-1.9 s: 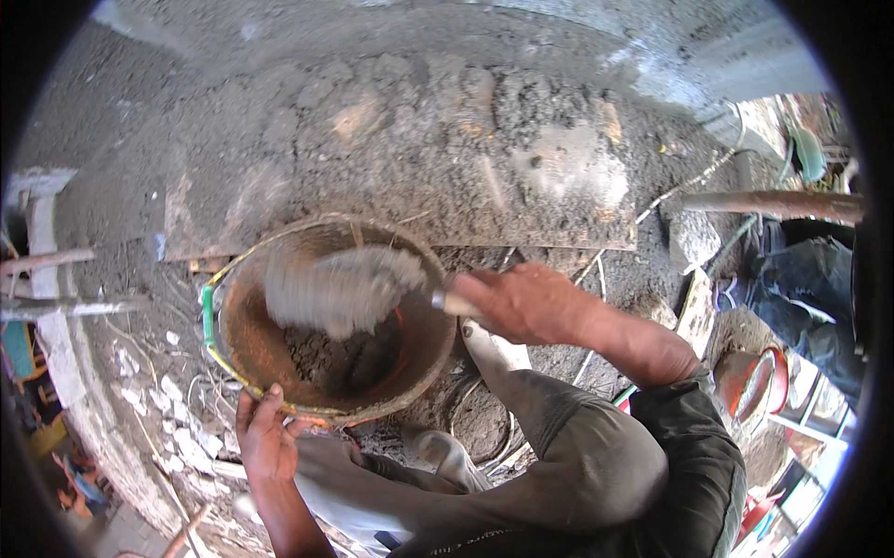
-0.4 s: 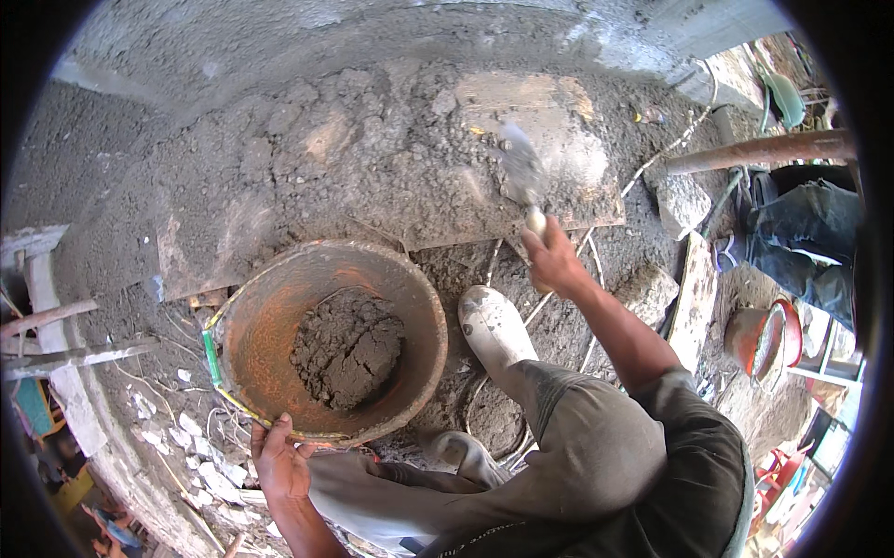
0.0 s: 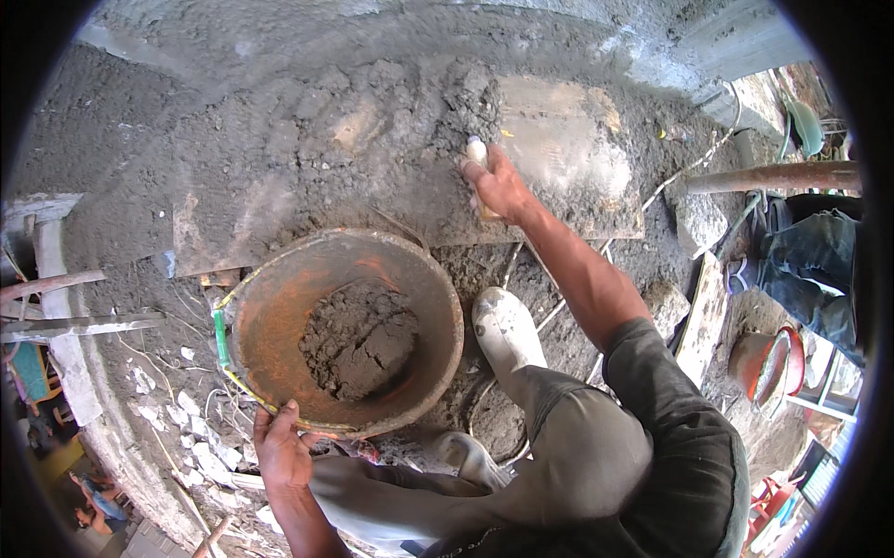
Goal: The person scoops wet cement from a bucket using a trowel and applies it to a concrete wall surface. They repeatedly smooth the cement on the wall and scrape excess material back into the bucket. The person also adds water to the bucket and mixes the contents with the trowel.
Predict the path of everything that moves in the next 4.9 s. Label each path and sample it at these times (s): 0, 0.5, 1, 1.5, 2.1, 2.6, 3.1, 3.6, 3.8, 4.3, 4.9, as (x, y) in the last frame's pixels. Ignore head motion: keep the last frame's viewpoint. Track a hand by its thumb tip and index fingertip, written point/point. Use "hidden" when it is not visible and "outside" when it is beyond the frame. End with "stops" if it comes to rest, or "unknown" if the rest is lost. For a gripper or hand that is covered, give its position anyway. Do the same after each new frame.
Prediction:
steel trowel with wooden handle: (475, 133) (466, 148) (574, 208) (467, 193) (394, 117) (497, 200) (447, 120) (412, 78) (412, 79) (599, 135) (359, 140)
right hand: (464, 160)/(475, 157) (507, 226)/(514, 203) (617, 245)/(623, 230) (514, 196)/(526, 180) (431, 126)/(452, 112) (553, 214)/(568, 200) (480, 131)/(497, 120) (442, 85)/(461, 65) (461, 98)/(479, 76) (585, 173)/(599, 160) (398, 195)/(397, 170)

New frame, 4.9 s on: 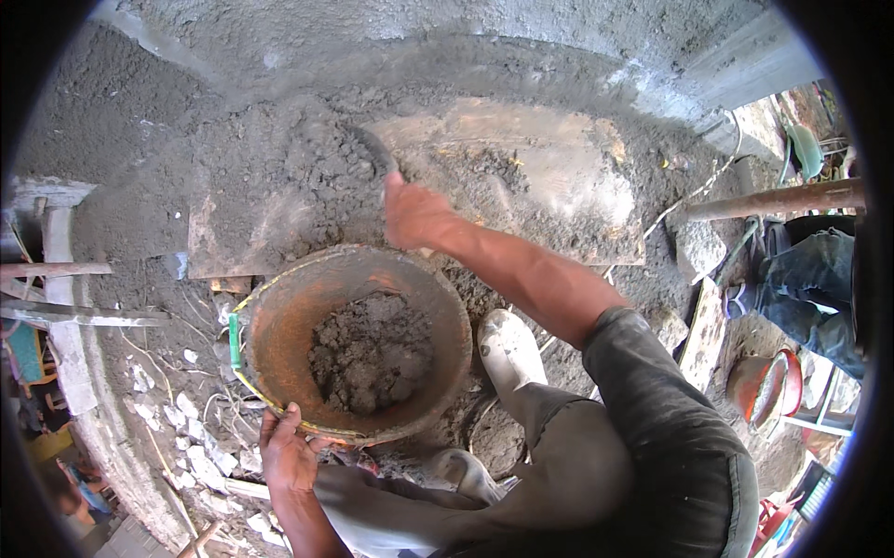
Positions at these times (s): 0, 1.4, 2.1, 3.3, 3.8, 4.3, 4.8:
orange mortar bucket with green handle grip: (356, 345) (359, 368) (352, 355) (358, 380) (356, 372) stops
steel trowel with wooden handle: (380, 160) (523, 193) (349, 140) (424, 244) (380, 199) (364, 236) (404, 144)
left hand: (293, 407)/(286, 392) (305, 432)/(296, 413) (289, 410)/(289, 403) (307, 440)/(303, 440) (302, 436)/(300, 434) (292, 425)/(298, 418) (298, 432)/(300, 431)
right hand: (415, 216)/(413, 192) (541, 234)/(549, 220) (367, 159)/(381, 144) (464, 212)/(471, 196) (406, 187)/(420, 171) (453, 234)/(458, 209) (414, 169)/(422, 154)

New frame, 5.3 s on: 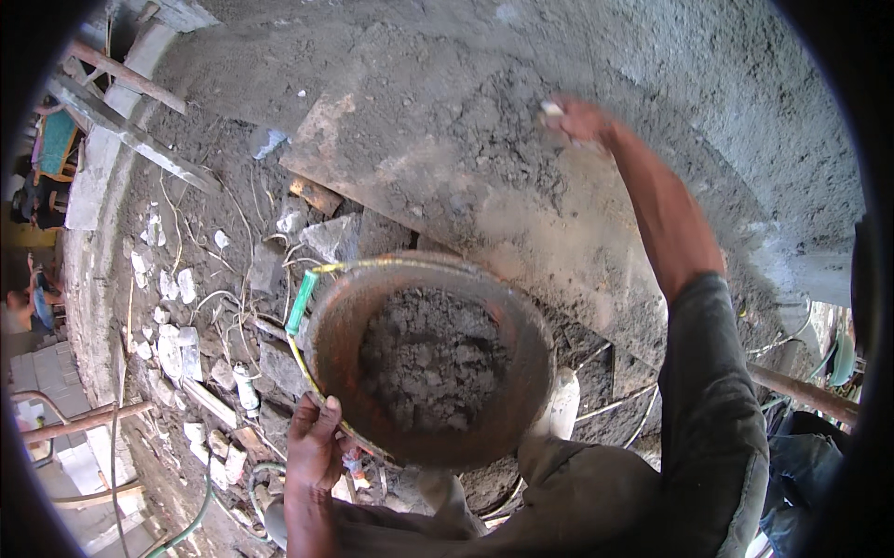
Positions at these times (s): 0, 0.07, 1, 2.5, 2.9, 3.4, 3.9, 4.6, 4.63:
steel trowel with wooden handle: (524, 106) (528, 105) (650, 203) (629, 214) (477, 97) (454, 77) (619, 182) (400, 103) (399, 101)
left hand: (331, 400)/(331, 396) (333, 399)/(334, 401) (335, 380)/(342, 377) (333, 382)/(341, 376) (329, 395)/(330, 398) (334, 371)/(339, 374) (328, 370)/(337, 372) (335, 378)/(343, 383) (334, 377)/(342, 383)
right hand: (546, 124)/(548, 114) (539, 118)/(542, 109) (649, 260)/(658, 243) (628, 255)/(640, 242) (476, 120)/(487, 112) (464, 97)/(474, 86) (621, 248)/(632, 228) (389, 98)/(401, 103) (390, 93)/(403, 98)

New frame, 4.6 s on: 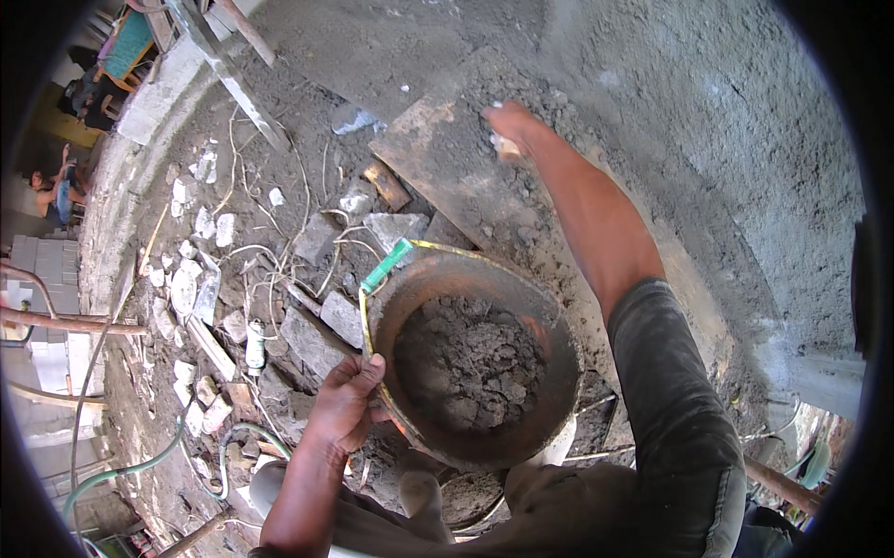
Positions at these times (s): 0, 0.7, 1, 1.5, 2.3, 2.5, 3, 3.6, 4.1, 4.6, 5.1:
steel trowel with wooden handle: (492, 126) (589, 196) (611, 220) (528, 237) (552, 120) (566, 125) (615, 211) (526, 151) (553, 125) (566, 239) (582, 156)
left hand: (377, 358)/(381, 366) (375, 352)/(382, 355) (372, 355)/(380, 356) (368, 365)/(372, 370) (368, 363)/(372, 367) (374, 351)/(378, 360) (377, 349)/(378, 359) (366, 362)/(370, 368) (361, 360)/(368, 363) (357, 365)/(359, 372) (356, 368)/(358, 375)
right hand: (487, 116)/(495, 124) (607, 250)/(614, 228) (648, 286)/(656, 271) (577, 245)/(586, 238) (573, 134)/(588, 128) (592, 147)/(607, 137) (649, 268)/(665, 257) (552, 160)/(554, 187) (562, 133)/(559, 153) (603, 262)/(613, 254) (608, 176)/(617, 171)

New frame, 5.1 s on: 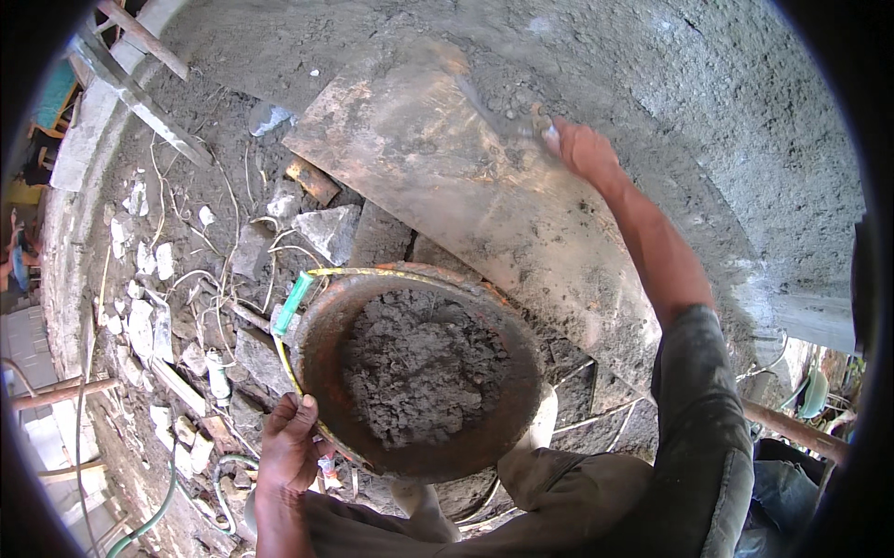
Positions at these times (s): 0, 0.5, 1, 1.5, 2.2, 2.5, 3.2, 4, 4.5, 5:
orange mortar bucket with green handle grip: (416, 372) (429, 344) (433, 352) (441, 416) (403, 466) (371, 550) outside outside stops
steel trowel with wooden handle: (517, 119) (535, 102) (484, 299) (504, 435) outside outside outside outside stops
left hand: (306, 396)/(311, 402) (321, 367)/(331, 375) (324, 368)/(331, 369) (377, 420)/(329, 404) outside/(456, 542) outside outside outside outside outside
right hand: (549, 136)/(558, 129) (573, 124)/(586, 109) (604, 342)/(597, 314) (515, 444)/(513, 404) (793, 455)/(794, 453) (804, 456)/(802, 437) (824, 126)/(786, 94) unknown

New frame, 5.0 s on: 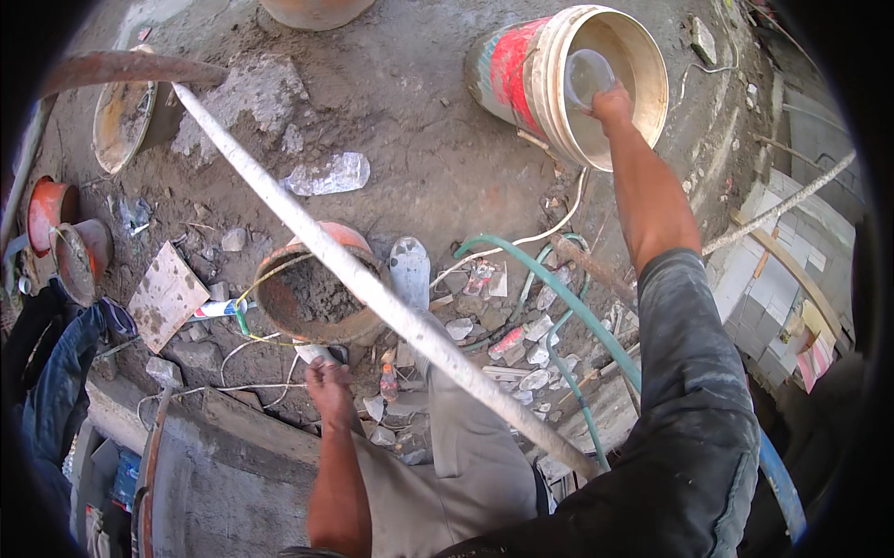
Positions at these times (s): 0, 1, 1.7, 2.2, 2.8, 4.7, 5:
clear plastic cup: (587, 80) (616, 76) (348, 268) (337, 317) (614, 84) (611, 101) (589, 123)
left hand: (327, 363)/(322, 358) (334, 330)/(334, 326) (321, 269)/(323, 265) (315, 269)/(324, 271) (297, 318)/(293, 317) (290, 314)/(304, 317) (279, 386)/(285, 384)
right hand: (595, 87)/(606, 78) (630, 110)/(632, 84) (384, 259)/(348, 233) (382, 333)/(341, 340) (608, 95)/(656, 91) (631, 114)/(623, 104) (610, 49)/(642, 20)

